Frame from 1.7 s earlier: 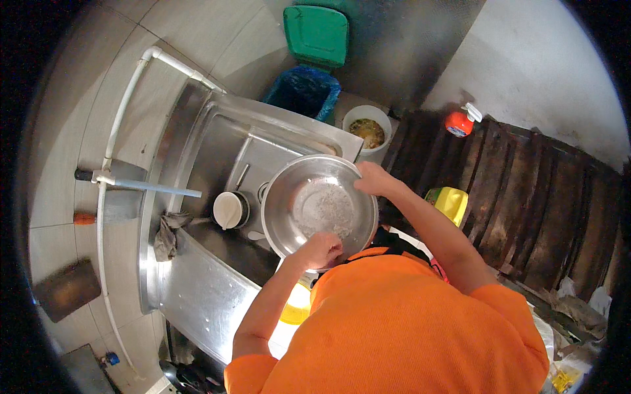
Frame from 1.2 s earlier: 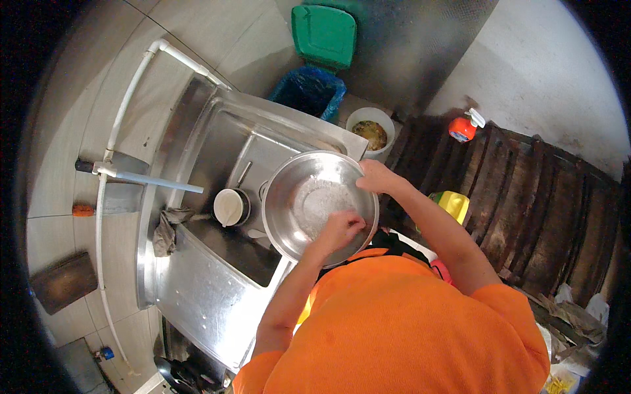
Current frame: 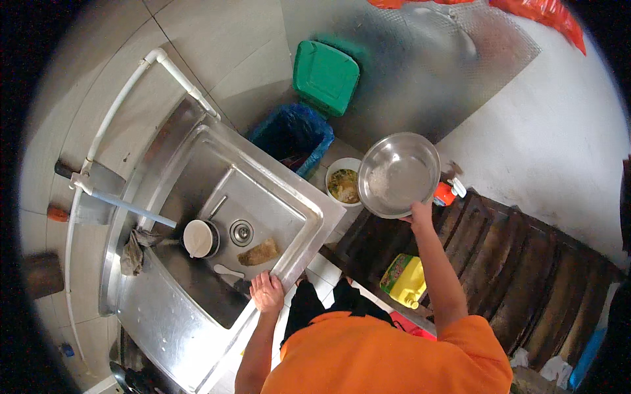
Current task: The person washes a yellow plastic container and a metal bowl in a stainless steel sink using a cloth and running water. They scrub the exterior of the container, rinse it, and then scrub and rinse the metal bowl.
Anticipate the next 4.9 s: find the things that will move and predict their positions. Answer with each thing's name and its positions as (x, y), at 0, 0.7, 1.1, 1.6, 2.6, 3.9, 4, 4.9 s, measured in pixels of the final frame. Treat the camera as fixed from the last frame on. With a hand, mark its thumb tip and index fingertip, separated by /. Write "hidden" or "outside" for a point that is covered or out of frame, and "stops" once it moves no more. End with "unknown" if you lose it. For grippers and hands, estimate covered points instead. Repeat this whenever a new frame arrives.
stainless steel bowl: (398, 175) (372, 154) (382, 160) (288, 173) (225, 245) (257, 229) (258, 234) (258, 247)
white plastic tap handle: (79, 181) (79, 181) (79, 181) (79, 181) (82, 166) (77, 180) stops
left hand: (274, 278)/(267, 272) (273, 284)/(267, 278) (275, 282)/(269, 277) (278, 275)/(273, 271) (85, 149)/(85, 153) (236, 245)/(236, 236) (257, 253)/(255, 246) (262, 255)/(262, 252)
right hand: (410, 201)/(422, 188) (386, 182)/(394, 158) (391, 186)/(400, 175) (324, 208)/(333, 185) (253, 249)/(252, 241) (287, 250)/(292, 228) (289, 253)/(292, 236) (292, 264)/(293, 252)

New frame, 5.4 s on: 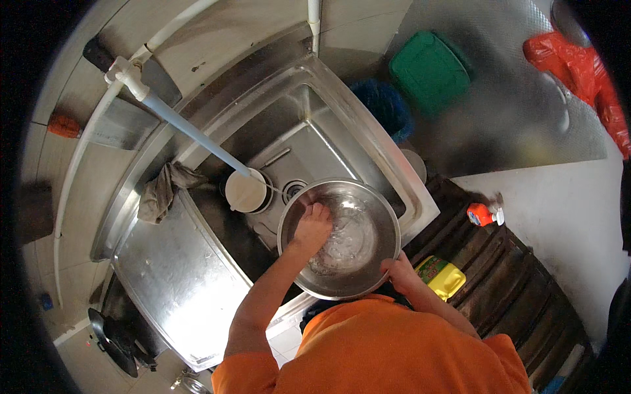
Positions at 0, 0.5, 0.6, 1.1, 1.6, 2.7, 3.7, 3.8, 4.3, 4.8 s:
stainless steel bowl: (339, 239) (342, 238) (339, 241) (361, 239) (463, 194) (475, 171) (326, 203) (324, 201) (314, 193) (312, 197)
dark scouring pad: (284, 254) (284, 254) (284, 254) (284, 254) (284, 254) (284, 254) (284, 254) (284, 254) (281, 236) (310, 180)
left hand: (324, 229)/(324, 219) (330, 282)/(334, 273) (314, 271)/(319, 257) (370, 271)/(378, 266) (304, 251)/(304, 250) (311, 259)/(310, 260) (182, 92)/(172, 71) (246, 198)/(235, 186) (294, 242)/(284, 229) (318, 190)/(319, 188)
right hand: (381, 268)/(377, 253) (383, 267)/(381, 246) (383, 267)/(381, 245) (398, 266)/(395, 250) (475, 236)/(481, 215) (476, 195)/(496, 183) (357, 210)/(360, 190) (354, 203)/(354, 189) (337, 176)/(339, 165) (338, 180)/(335, 168)

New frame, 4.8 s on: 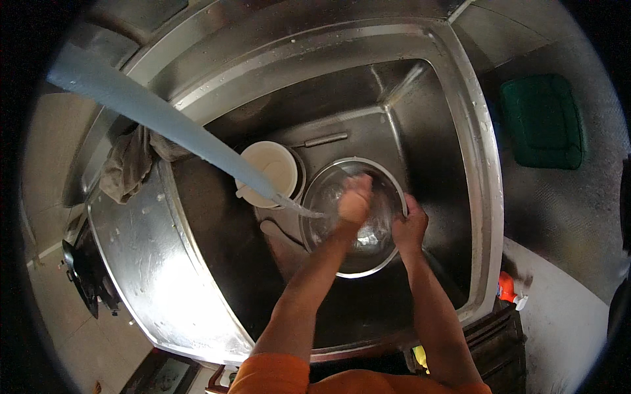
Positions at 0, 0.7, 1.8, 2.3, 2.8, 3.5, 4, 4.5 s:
stainless steel bowl: (354, 217) (348, 226) (355, 225) (349, 218) (353, 233) (359, 213) stops
dark scouring pad: (359, 187) (380, 205) (398, 198) (356, 185) (365, 183) (376, 188) (373, 254) (376, 258)
left hand: (362, 203)/(364, 199) (370, 208)/(370, 201) (384, 198)/(390, 179) (366, 186)/(352, 163) (367, 190)/(372, 174) (374, 198)/(376, 186) (373, 241)/(374, 231) (376, 252)/(380, 245)

